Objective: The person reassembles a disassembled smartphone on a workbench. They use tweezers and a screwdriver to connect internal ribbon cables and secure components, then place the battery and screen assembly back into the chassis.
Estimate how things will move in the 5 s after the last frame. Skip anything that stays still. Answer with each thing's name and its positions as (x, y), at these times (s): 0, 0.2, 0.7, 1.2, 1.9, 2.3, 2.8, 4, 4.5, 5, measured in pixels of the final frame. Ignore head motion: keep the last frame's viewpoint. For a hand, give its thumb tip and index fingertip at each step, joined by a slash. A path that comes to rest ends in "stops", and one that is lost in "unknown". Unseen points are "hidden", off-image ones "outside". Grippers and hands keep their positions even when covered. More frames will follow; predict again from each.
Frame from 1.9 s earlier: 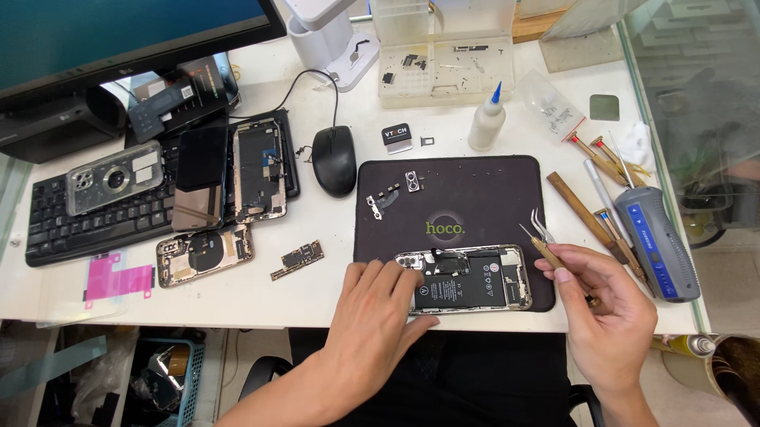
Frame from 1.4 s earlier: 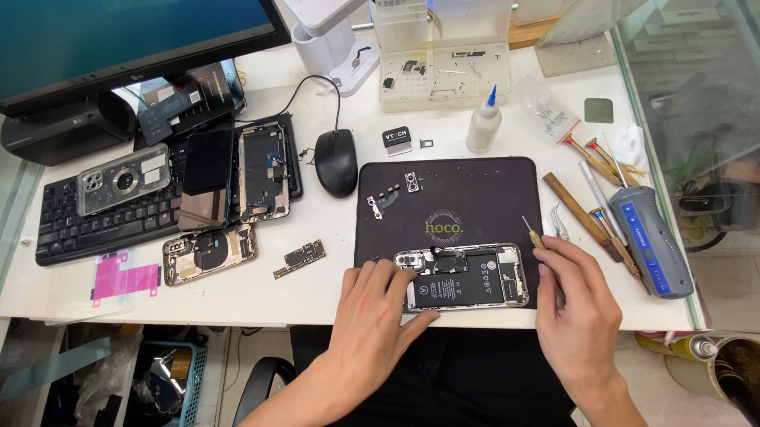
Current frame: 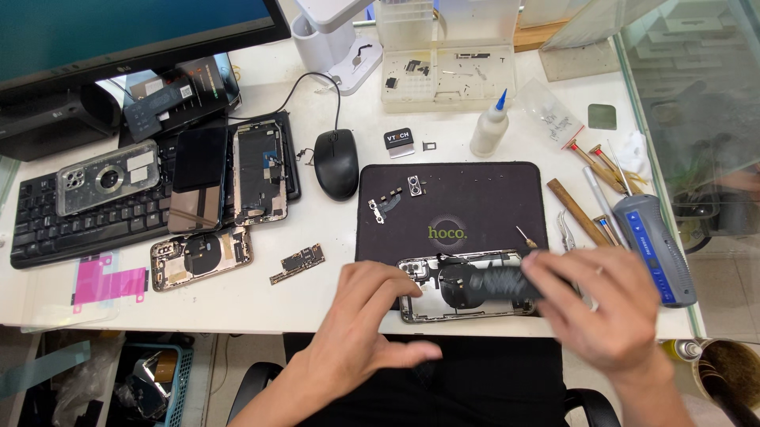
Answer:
black L-shaped phone battery: (501, 285) (507, 197) (495, 194) (488, 192) stops
phone logic board: (298, 262) (298, 262) (298, 262) (298, 262) (308, 257) (368, 261) (372, 265) (408, 286) (408, 283) (427, 278)
left hand: (438, 357)/(415, 291) (439, 317)/(431, 277) (460, 289)/(454, 271) (369, 267)/(362, 250) (310, 276)/(296, 251) (366, 289)/(354, 257) (373, 295)/(362, 262) (402, 323)/(396, 284) (401, 317)/(395, 279) (427, 313)/(420, 271)
right hand: (541, 287)/(529, 261) (546, 218)/(540, 196) (516, 222)/(513, 186) (491, 276)/(485, 246) (496, 272)/(478, 250) (467, 279)/(454, 258) (469, 287)/(451, 259) (457, 311)/(448, 268) (466, 302)/(456, 268) (458, 308)/(453, 279)

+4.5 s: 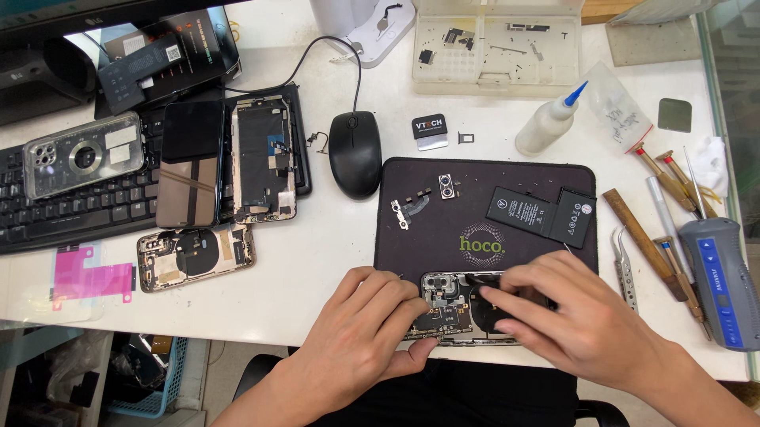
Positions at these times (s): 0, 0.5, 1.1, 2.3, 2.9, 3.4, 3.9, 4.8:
phone logic board: (443, 320) (467, 320) (466, 288) (466, 298) (474, 295) (475, 293) (475, 290) (478, 286)
left hand: (427, 347)/(422, 305) (459, 349)/(456, 303) (428, 326)/(421, 283) (422, 311)/(430, 287) (416, 317)/(428, 285) (425, 317)/(430, 282) (431, 322)/(426, 283) (419, 303)/(424, 285)
right hand: (500, 332)/(491, 293) (493, 343)/(492, 312) (507, 305)/(501, 281) (508, 312)/(500, 287) (509, 312)/(503, 289) (509, 313)/(503, 287) (507, 312)/(503, 288) (512, 310)/(507, 282)

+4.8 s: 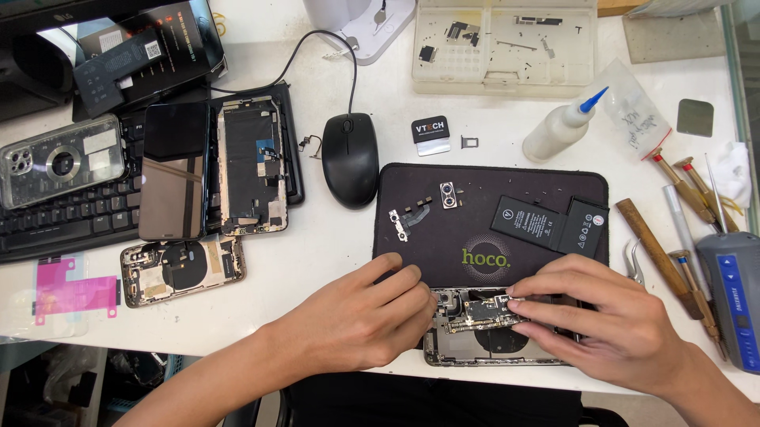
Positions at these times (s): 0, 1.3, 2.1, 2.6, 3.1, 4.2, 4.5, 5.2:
phone logic board: (483, 313) (470, 304) (471, 301) (476, 303) stops
left hand: (419, 321)/(424, 301) (416, 324)/(423, 299) (434, 338)/(421, 302) (441, 331)/(426, 311) (440, 331)/(418, 319) (440, 328)/(420, 317) stops
right hand: (519, 328)/(514, 300) (515, 322)/(505, 299) (508, 325)/(505, 300) (508, 333)/(504, 302) (521, 343)/(514, 319) (527, 350)/(525, 329) (532, 357)/(500, 324) (525, 349)/(498, 318)

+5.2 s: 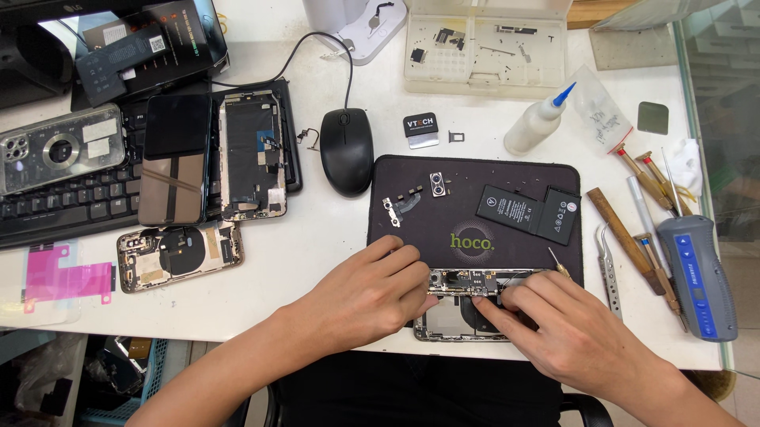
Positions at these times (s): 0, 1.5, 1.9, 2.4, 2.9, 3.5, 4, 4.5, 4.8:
curved metal tweezers: (608, 273) (608, 273) (608, 273) (608, 273) (612, 252) (571, 358) (563, 352) (543, 345) (534, 342)
right hand: (506, 327)/(481, 298) (494, 333)/(516, 290) (498, 330)/(523, 289) (569, 311)/(580, 298) (603, 272)/(620, 246) (571, 369)/(569, 336) (562, 359)/(559, 331) (545, 357)/(537, 326) (547, 359)/(534, 337)

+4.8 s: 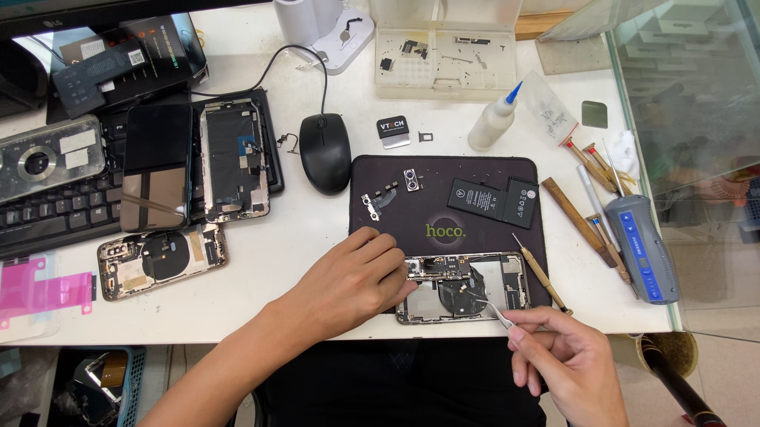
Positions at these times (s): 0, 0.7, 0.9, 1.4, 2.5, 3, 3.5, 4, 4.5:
phone logic board: (441, 268) (440, 269) (440, 270) (441, 268) (435, 266) (425, 266) stops
curved metal tweezers: (506, 323) (504, 340) (503, 340) (501, 342) (445, 309) (423, 297) (418, 300) (424, 295) (421, 290)
round black wireless charging coil: (462, 293) (468, 303) (469, 303) (469, 305) hidden hidden hidden hidden (461, 316)
left hand: (408, 290)/(393, 277) (409, 288)/(392, 277) (409, 287)/(392, 276) (409, 285)/(394, 272) (404, 301)/(399, 266) stops
right hand: (518, 336)/(505, 317) (516, 355)/(507, 337) (515, 354)/(507, 336) (513, 355)/(507, 338) (460, 310)/(445, 278) (427, 294)/(418, 267) (423, 294)/(418, 269) (429, 297)/(418, 267) (435, 294)/(419, 271)

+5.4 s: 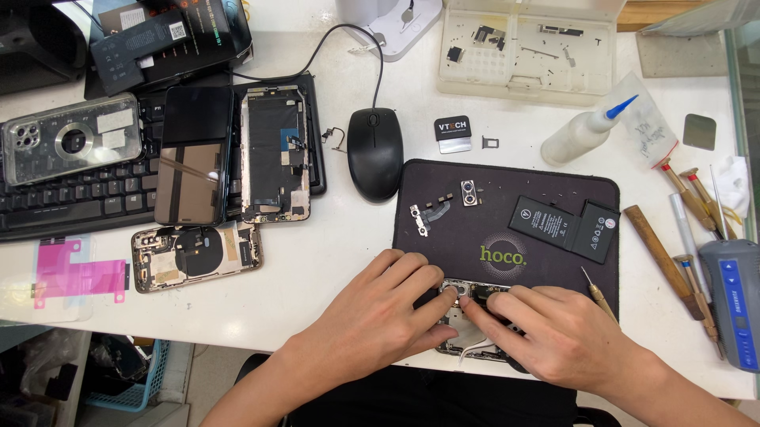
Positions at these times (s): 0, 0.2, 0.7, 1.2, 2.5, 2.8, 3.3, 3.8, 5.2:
phone logic board: (477, 294) (482, 294) (476, 294) (471, 293) (473, 294) (473, 294) (482, 299) (479, 301) (497, 305)
curved metal tweezers: (477, 348) (469, 351) (495, 365) (492, 363) (493, 372) (491, 371) (540, 374) (528, 370) (567, 385)
left hand: (450, 340)/(447, 297) (450, 342)/(448, 298) (449, 343)/(450, 295) (448, 372)/(447, 295) (445, 366)/(447, 294) (445, 367)/(448, 294) (446, 370)/(446, 297) (448, 371)/(457, 298) (463, 377)/(469, 307)
right hand: (495, 329)/(471, 299) (496, 330)/(470, 297) (491, 330)/(467, 303) (493, 328)/(465, 300) (482, 342)/(458, 306) (481, 342)/(457, 305) (524, 339)/(504, 309) (509, 331)/(496, 302) (534, 348)/(528, 322)

